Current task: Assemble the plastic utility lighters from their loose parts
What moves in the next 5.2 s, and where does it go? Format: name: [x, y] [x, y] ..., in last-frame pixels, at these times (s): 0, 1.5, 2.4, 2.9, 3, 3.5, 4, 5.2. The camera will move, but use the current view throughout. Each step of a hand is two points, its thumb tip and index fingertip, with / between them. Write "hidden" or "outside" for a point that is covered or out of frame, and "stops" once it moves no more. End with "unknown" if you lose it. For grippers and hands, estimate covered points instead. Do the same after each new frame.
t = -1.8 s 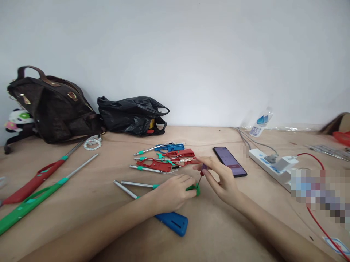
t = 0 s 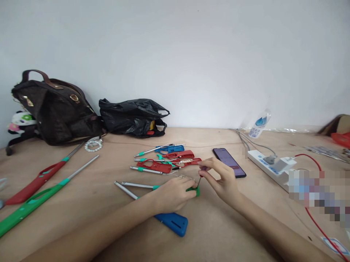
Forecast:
small purple-handled screwdriver: [201, 175] [200, 175] [202, 175] [201, 175] [202, 175] [201, 174] [214, 157] [205, 161]
left hand: [188, 194]/[194, 197] [188, 195]/[193, 197] [186, 191]/[195, 198] [186, 192]/[194, 199] [186, 192]/[195, 199] [189, 194]/[195, 199] [188, 193]/[196, 198] [198, 190]/[193, 192]
right hand: [202, 172]/[198, 166] [203, 170]/[195, 166] [204, 169]/[201, 170] [199, 169]/[203, 170] [199, 169]/[204, 170] [199, 170]/[201, 171] [218, 152]/[219, 151] [208, 161]/[207, 161]

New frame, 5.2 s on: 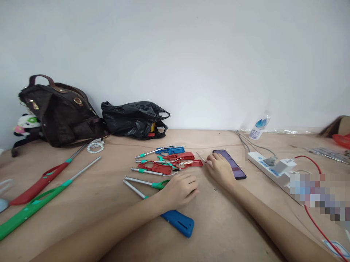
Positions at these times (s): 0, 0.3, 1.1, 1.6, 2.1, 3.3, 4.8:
red lighter casing half: [189, 164] [189, 164] [189, 164] [189, 164] [187, 164] [196, 168] [184, 182]
left hand: [198, 192]/[193, 194] [203, 193]/[196, 189] [196, 214]/[199, 194] [197, 221]/[200, 195] [197, 221]/[200, 197] [197, 216]/[200, 195] [157, 168]/[158, 171]
right hand: [208, 162]/[207, 163] [207, 162]/[205, 162] [194, 175]/[191, 176] [191, 180]/[187, 179] [198, 170]/[193, 171] [211, 166]/[207, 165] [196, 173]/[194, 175]

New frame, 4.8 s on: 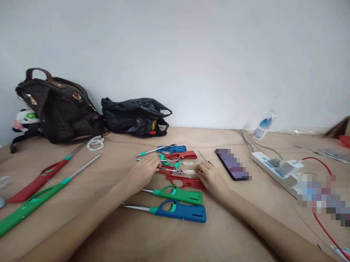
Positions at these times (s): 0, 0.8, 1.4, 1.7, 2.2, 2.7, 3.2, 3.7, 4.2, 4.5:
metal nozzle tube with wired mechanism: [157, 169] [159, 169] [159, 172] [160, 175] [160, 177] stops
left hand: [158, 167]/[159, 170] [164, 168]/[165, 172] [164, 171]/[165, 176] [166, 173]/[167, 179] [166, 175]/[166, 181] [166, 177]/[168, 180] [166, 177]/[166, 183] [163, 178]/[165, 181] stops
right hand: [198, 172]/[196, 175] [202, 170]/[195, 168] [202, 175]/[198, 175] [203, 182]/[200, 182] [203, 180]/[200, 182] [204, 180]/[200, 182] [204, 179]/[200, 182] [201, 180]/[199, 179] [191, 185]/[190, 186] [192, 184]/[189, 186]

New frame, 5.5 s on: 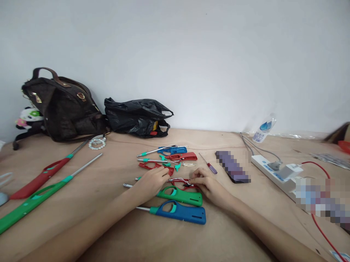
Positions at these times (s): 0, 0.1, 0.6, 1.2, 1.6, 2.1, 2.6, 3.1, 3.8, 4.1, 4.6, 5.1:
left hand: [165, 177]/[167, 182] [165, 177]/[166, 182] [173, 179]/[175, 180] [183, 178]/[182, 182] [183, 178]/[182, 182] [183, 179]/[185, 182] [174, 182]/[181, 183] [176, 184]/[177, 185] [178, 184]/[180, 186] [177, 184]/[181, 183] [183, 183]/[181, 187] [182, 182]/[181, 187]

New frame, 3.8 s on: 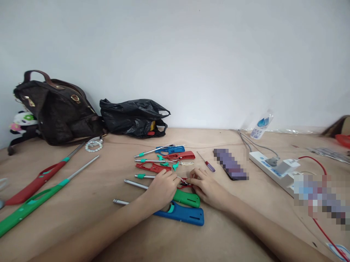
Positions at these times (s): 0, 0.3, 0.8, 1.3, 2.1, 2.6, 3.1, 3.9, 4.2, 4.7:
small teal trigger piece: [176, 166] [176, 166] [176, 166] [176, 166] [176, 166] [176, 166] [176, 167] [178, 165] [180, 168] [182, 177]
left hand: [175, 184]/[178, 186] [174, 183]/[179, 182] [181, 182]/[179, 186] [179, 181]/[179, 186] [180, 180]/[179, 182] [170, 163]/[176, 163] [172, 165]/[180, 166] [178, 168]/[179, 164] [180, 169]/[182, 169] [182, 179]/[179, 179]
right hand: [195, 186]/[183, 183] [195, 185]/[183, 183] [194, 185]/[182, 185] [194, 185]/[183, 184] [189, 184]/[188, 188] [191, 181]/[190, 185] stops

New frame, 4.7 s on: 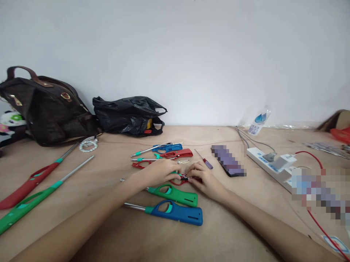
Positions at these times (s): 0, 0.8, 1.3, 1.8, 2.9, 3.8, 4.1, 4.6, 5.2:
left hand: [179, 177]/[176, 178] [179, 183]/[179, 180] [177, 181]/[185, 176] [178, 181]/[180, 177] [181, 174]/[182, 175] [181, 175]/[178, 175] [182, 176]/[180, 174] stops

